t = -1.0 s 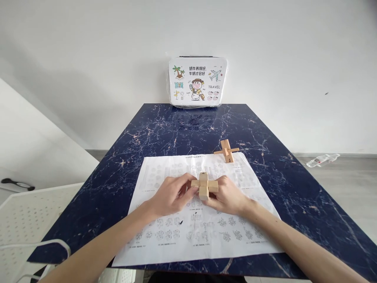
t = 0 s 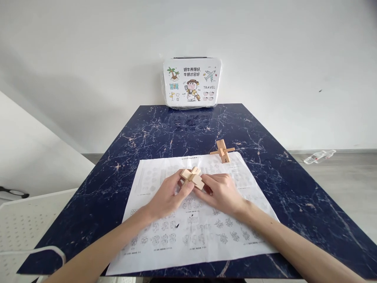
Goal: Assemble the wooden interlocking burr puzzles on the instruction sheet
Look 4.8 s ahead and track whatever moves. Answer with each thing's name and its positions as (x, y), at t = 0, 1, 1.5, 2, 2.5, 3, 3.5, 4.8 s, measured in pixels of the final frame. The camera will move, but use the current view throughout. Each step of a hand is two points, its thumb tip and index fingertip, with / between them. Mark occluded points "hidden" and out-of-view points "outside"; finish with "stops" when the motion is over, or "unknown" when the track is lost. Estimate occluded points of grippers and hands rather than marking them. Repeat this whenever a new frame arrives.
light notched wooden bar: (192, 178) (190, 190) (195, 194) (195, 190) (194, 186) (189, 178) stops
light notched wooden bar marked 3: (192, 178) (192, 186) (192, 189) (193, 186) (193, 182) (192, 174) stops
light notched wooden bar: (192, 178) (190, 188) (194, 191) (194, 189) (193, 183) (190, 177) stops
left hand: (195, 183)/(197, 182) (197, 204)/(195, 171) (201, 208)/(198, 177) (199, 202)/(200, 176) (197, 201)/(196, 172) (193, 190)/(193, 167) (194, 187)/(193, 166) (193, 187)/(191, 166)
right hand: (194, 187)/(207, 195) (197, 186)/(197, 185) (198, 183)/(209, 190) (199, 180)/(212, 188) (201, 175)/(207, 185) (197, 185)/(197, 184) (196, 183)/(195, 185) (189, 198)/(199, 203)

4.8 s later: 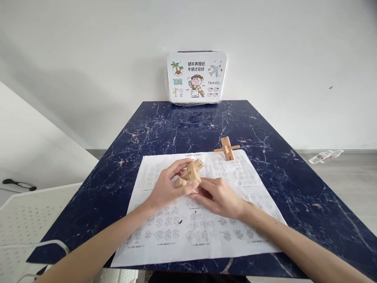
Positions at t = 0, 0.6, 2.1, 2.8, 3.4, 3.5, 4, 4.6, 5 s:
light notched wooden bar: (193, 172) (192, 171) (182, 160) (190, 165) (192, 172) (190, 174) (171, 168) (150, 161) (136, 156)
light notched wooden bar marked 3: (194, 169) (191, 167) (197, 177) (204, 178) (202, 168) (199, 171) (175, 166) (157, 163) (144, 160)
light notched wooden bar: (192, 172) (191, 170) (193, 186) (193, 186) (193, 171) (190, 174) (175, 169) (155, 163) (140, 158)
brown notched wooden slat marked 1: (227, 149) (227, 149) (227, 149) (227, 149) (227, 149) (227, 149) (227, 149) (225, 147) (213, 151)
brown slotted wooden slat marked 2: (227, 149) (227, 149) (227, 149) (227, 149) (227, 149) (227, 149) (227, 149) (225, 147) (214, 152)
brown notched wooden slat marked 3: (227, 149) (227, 149) (227, 149) (227, 149) (227, 149) (227, 149) (227, 149) (223, 149) (215, 155)
left hand: (196, 183)/(194, 162) (198, 183)/(192, 159) (177, 155)/(190, 159) (190, 173)/(188, 157) (192, 182)/(194, 162) (193, 186)/(197, 162) (181, 168)/(179, 163) (158, 153)/(153, 146) (179, 166)/(179, 158)
right hand: (192, 195)/(202, 199) (199, 183)/(202, 178) (200, 181)/(202, 186) (195, 185)/(201, 180) (202, 171)/(199, 172) (202, 173)/(196, 173) (210, 169)/(203, 168) (223, 152)/(224, 144) (218, 153)/(213, 153)

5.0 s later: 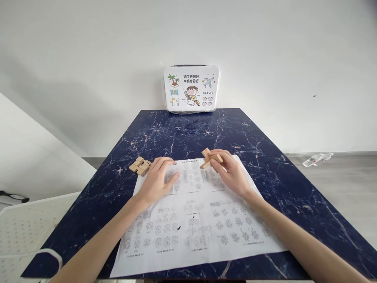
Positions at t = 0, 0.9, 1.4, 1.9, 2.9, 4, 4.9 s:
brown notched wooden slat marked 1: (210, 158) (190, 178) (189, 178) (188, 180) (193, 176) (195, 173) (189, 181)
brown slotted wooden slat marked 2: (210, 159) (193, 184) (190, 185) (190, 185) (193, 184) (198, 181) (190, 187)
brown notched wooden slat marked 3: (211, 161) (195, 179) (189, 181) (189, 183) (190, 178) (193, 177) (187, 184)
left hand: (178, 173)/(178, 165) (197, 203)/(194, 166) (193, 201)/(191, 169) (193, 203)/(192, 170) (196, 208)/(189, 165) (193, 189)/(189, 171) (197, 206)/(194, 170)
right hand: (213, 160)/(209, 159) (200, 181)/(197, 178) (200, 182)/(195, 183) (199, 184)/(194, 186) (199, 181)/(194, 182) (201, 174)/(199, 175) (197, 183)/(197, 184)

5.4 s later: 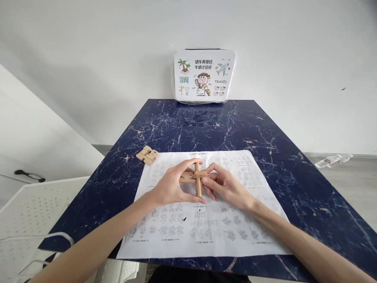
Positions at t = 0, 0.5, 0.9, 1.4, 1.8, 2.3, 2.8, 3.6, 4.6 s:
brown notched wooden slat marked 1: (198, 175) (198, 175) (197, 182) (197, 180) (178, 152) (145, 172) stops
brown slotted wooden slat marked 2: (198, 181) (198, 181) (197, 179) (196, 174) (196, 176) (196, 175) (199, 178) (206, 182) (206, 174)
brown notched wooden slat marked 3: (194, 177) (194, 178) (194, 177) (194, 175) (194, 175) (196, 174) (199, 177) (207, 178) (200, 165)
left hand: (206, 205)/(204, 161) (205, 202)/(204, 162) (202, 204)/(200, 155) (202, 194)/(201, 159) (187, 166)/(178, 138) (157, 179)/(136, 161) (202, 203)/(198, 157) (211, 208)/(215, 162) (195, 159)/(193, 175)
right hand: (204, 177)/(204, 179) (202, 180)/(206, 179) (203, 183)/(204, 179) (205, 182)/(203, 178) (204, 181)/(206, 178) (204, 179)/(206, 177) (206, 179)/(209, 177) (204, 182)/(202, 178) (213, 172)/(209, 168)

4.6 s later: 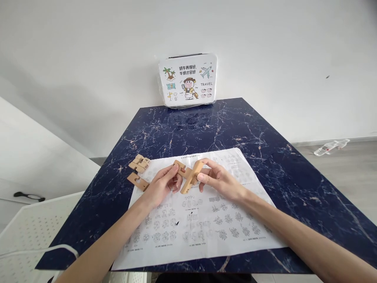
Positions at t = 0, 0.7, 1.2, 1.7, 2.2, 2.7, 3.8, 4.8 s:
brown slotted wooden slat marked 2: (192, 178) (177, 210) (108, 237) (130, 217) (144, 206) (132, 209) (117, 198) (117, 198)
brown notched wooden slat marked 3: (184, 171) (158, 198) (101, 217) (112, 204) (116, 202) (121, 192) stops
left hand: (180, 164)/(181, 180) (161, 189)/(158, 213) (119, 201)/(120, 221) (119, 192)/(120, 209) (137, 205)/(134, 193) (146, 219)/(132, 193) (148, 170)/(133, 156) (153, 164)/(144, 154)
right hand: (197, 176)/(195, 172) (190, 201)/(188, 192) (145, 223)/(148, 206) (148, 206)/(152, 198) (147, 199)/(154, 194) (164, 200)/(165, 196) (181, 193)/(180, 194) (180, 189)/(181, 191)

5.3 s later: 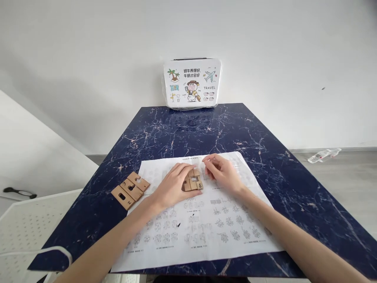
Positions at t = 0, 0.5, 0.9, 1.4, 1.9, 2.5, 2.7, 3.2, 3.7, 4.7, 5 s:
light notched wooden bar: (187, 183) (184, 178) (182, 167) (170, 170) (187, 167) (188, 172) (189, 171) (190, 176) (192, 176) (178, 162) (182, 164)
light notched wooden bar marked 3: (198, 179) (199, 178) (204, 163) (213, 167) (199, 160) (194, 169) (194, 169) (192, 172) (191, 172) (177, 158) (180, 159)
light notched wooden bar: (193, 181) (190, 182) (190, 182) (190, 182) (190, 182) (190, 182) (190, 182) (190, 182) (190, 181) (190, 180) (194, 170)
left hand: (204, 194)/(199, 168) (194, 190)/(187, 172) (189, 176)/(188, 161) (166, 155)/(178, 180) (187, 168)/(192, 169) (192, 176)/(193, 161) (194, 179)/(192, 160) (196, 184)/(194, 162) (197, 188)/(197, 165) (187, 170)/(177, 153) (189, 174)/(181, 153)
right hand: (204, 161)/(204, 165) (198, 191)/(195, 171) (202, 173)/(200, 157) (211, 162)/(215, 178) (203, 164)/(199, 169) (198, 170)/(193, 167) (198, 173)/(197, 169) (196, 173)/(198, 175) (197, 172)/(200, 176) (191, 188)/(197, 182) (198, 174)/(196, 170)

